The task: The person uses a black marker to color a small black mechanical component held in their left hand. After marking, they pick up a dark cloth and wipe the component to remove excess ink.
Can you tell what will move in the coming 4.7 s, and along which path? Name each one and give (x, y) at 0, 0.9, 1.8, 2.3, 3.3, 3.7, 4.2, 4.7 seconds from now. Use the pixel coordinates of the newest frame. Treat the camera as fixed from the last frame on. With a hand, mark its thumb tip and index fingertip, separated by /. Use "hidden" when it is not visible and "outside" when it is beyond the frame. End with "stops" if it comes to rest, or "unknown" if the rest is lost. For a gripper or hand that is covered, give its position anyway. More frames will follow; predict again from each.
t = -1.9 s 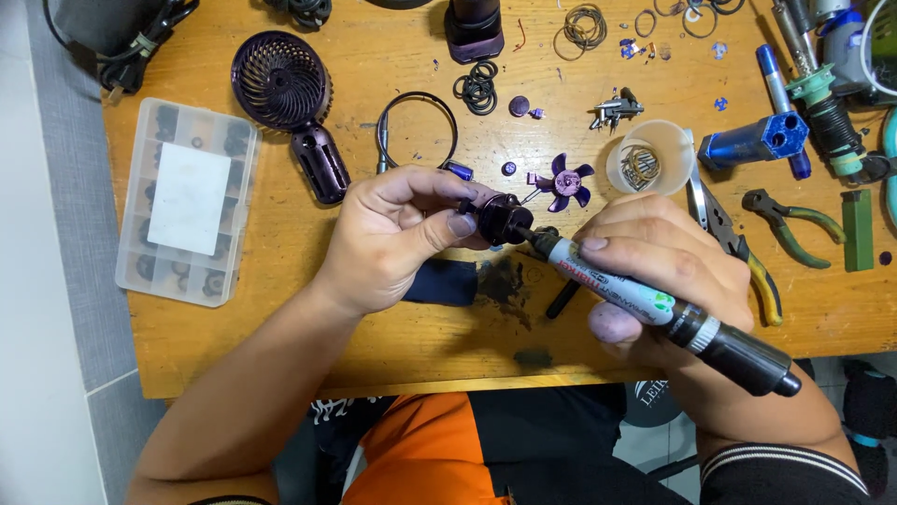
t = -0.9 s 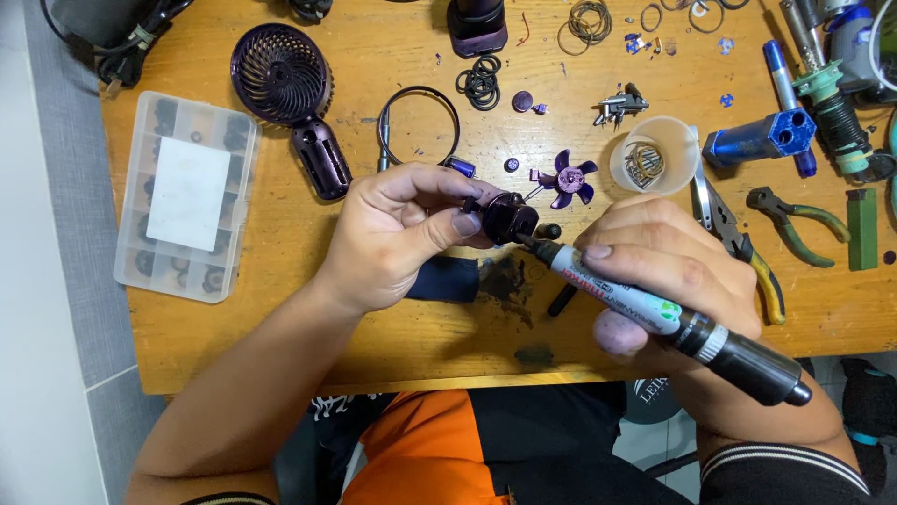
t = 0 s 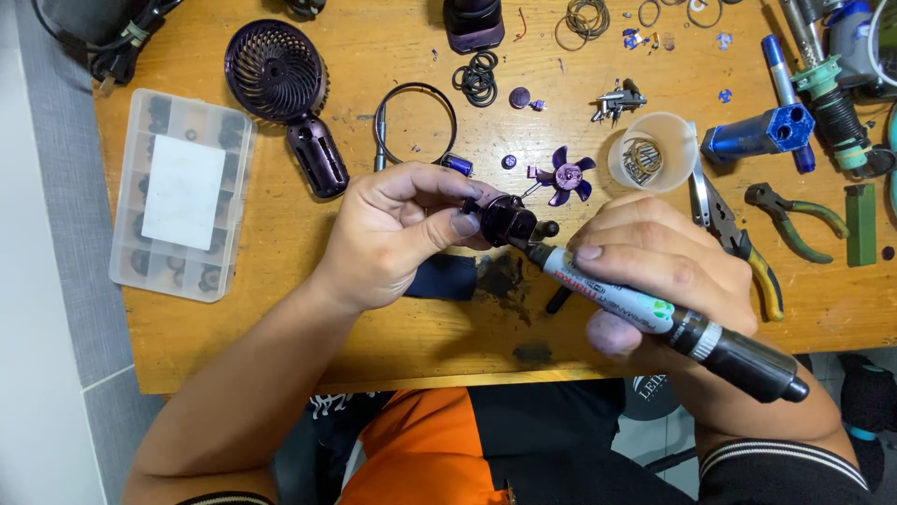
black permanent marker: (657, 317) (694, 293) (681, 314) (689, 310) (705, 299) (698, 305) (698, 306) (700, 313)
left hand: (473, 223)/(475, 195) (470, 230)/(472, 203) (472, 238)/(478, 206) (469, 237)/(474, 204) (469, 236)/(476, 208) (467, 236)/(472, 208) stops
right hand: (600, 331)/(583, 258) (635, 305)/(609, 232) (618, 329)/(598, 256) (632, 325)/(599, 251) (641, 310)/(614, 238) (637, 317)/(603, 250) (635, 321)/(601, 251) (632, 332)/(602, 260)

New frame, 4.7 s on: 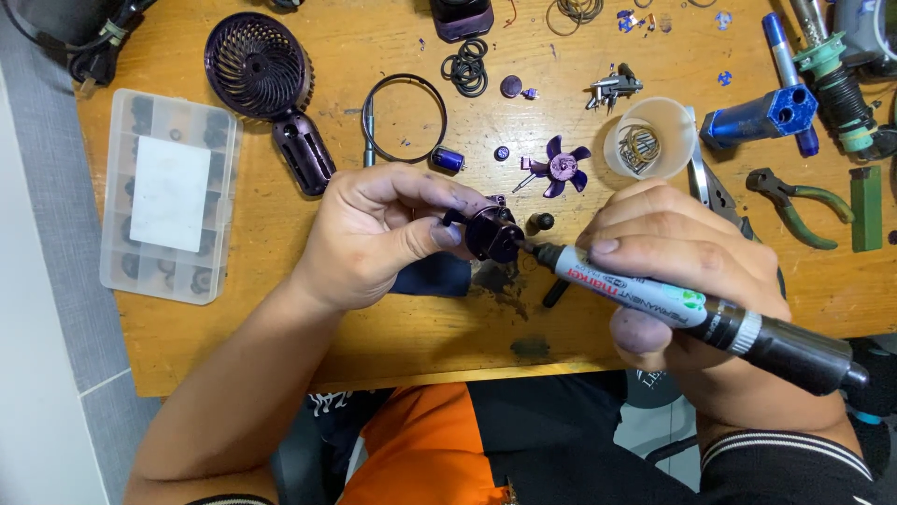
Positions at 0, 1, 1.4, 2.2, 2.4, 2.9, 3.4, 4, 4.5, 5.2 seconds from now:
black permanent marker: (694, 310) (714, 290) (715, 242) (714, 241) (713, 239) (679, 201) (626, 155) (652, 173) (608, 264) (771, 162)
small dark purple motor housing: (493, 234) (506, 227) (501, 214) (438, 211) (433, 213) (442, 221) stops
left hand: (454, 236)/(455, 209) (469, 261)/(471, 250) (481, 227)/(475, 208) (424, 227)/(424, 210) (414, 232)/(405, 219) (379, 232)/(417, 211) (471, 185)/(487, 148) (464, 211)/(455, 90) (541, 236)/(519, 117) (543, 228)/(538, 235)
right hand: (624, 331)/(593, 256) (650, 298)/(624, 224) (659, 250)/(642, 176) (658, 249)/(648, 168) (656, 243)/(647, 164) (635, 206)/(641, 134) (587, 139)/(594, 121) (589, 179)/(629, 132) (517, 306)/(564, 284) (716, 176)/(738, 106)

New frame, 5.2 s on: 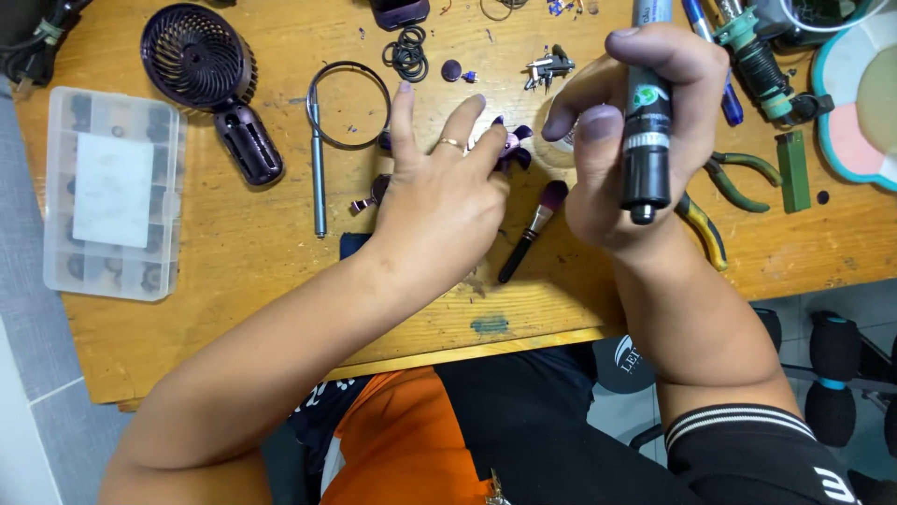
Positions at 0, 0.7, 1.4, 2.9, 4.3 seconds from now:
black permanent marker: (649, 98) (561, 179) (524, 204) (678, 75) (449, 163)
black marker cap: hidden (405, 136) (428, 183) (575, 43) (478, 122)
purple fan propeller: (513, 144) (513, 144) (513, 144) hidden (314, 198)
dark navy cloth: (355, 245) (355, 245) (355, 245) (355, 245) (286, 276)
left hand: (487, 202)/(484, 210) (386, 152)/(395, 111) (416, 195)/(433, 162) (501, 142)/(520, 123) (304, 194)/(328, 174)
right hand: (601, 113)/(619, 51) (585, 209)/(524, 142) (534, 238)/(492, 179) (723, 102)/(663, 42) (395, 295)/(370, 265)

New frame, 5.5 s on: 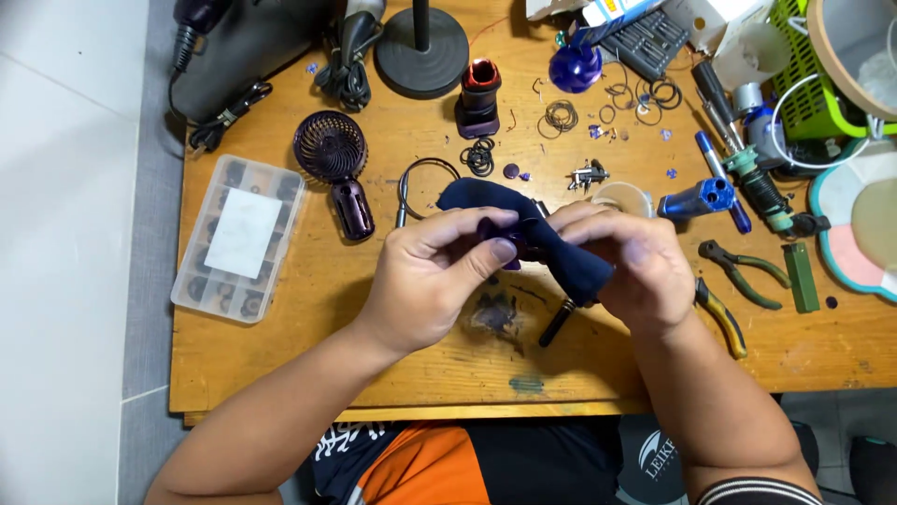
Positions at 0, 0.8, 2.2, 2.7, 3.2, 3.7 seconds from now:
purple fan propeller: (502, 241) (535, 207) (527, 227) (507, 244) (492, 261) (490, 275)
dark navy cloth: (535, 236) (501, 220) (515, 267) (514, 265) (506, 249) (500, 263)
left hand: (511, 249)/(515, 218) (174, 19)/(239, 26) (263, 69)/(289, 94) (508, 261)/(520, 229) (497, 271)/(508, 248) (497, 290)/(504, 261)
right hand: (627, 251)/(562, 243) (564, 214)/(560, 202) (555, 234)/(545, 248) (538, 260)/(534, 259) (534, 266)/(530, 256) (535, 285)/(522, 270)

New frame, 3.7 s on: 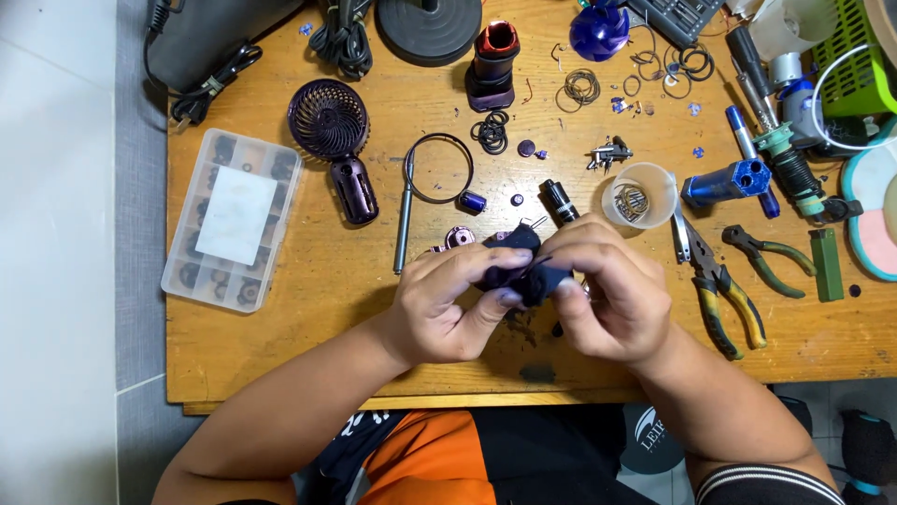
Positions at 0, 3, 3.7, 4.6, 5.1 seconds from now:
purple fan propeller: (507, 272) (470, 288) (513, 290) (502, 293) (500, 267)
dark navy cloth: (533, 275) (519, 284) (543, 305) (547, 302) (542, 294)
left hand: (516, 290)/(523, 258) (470, 307)/(483, 277) (525, 301)/(534, 275) (513, 301)/(520, 274) (509, 279)/(514, 257)

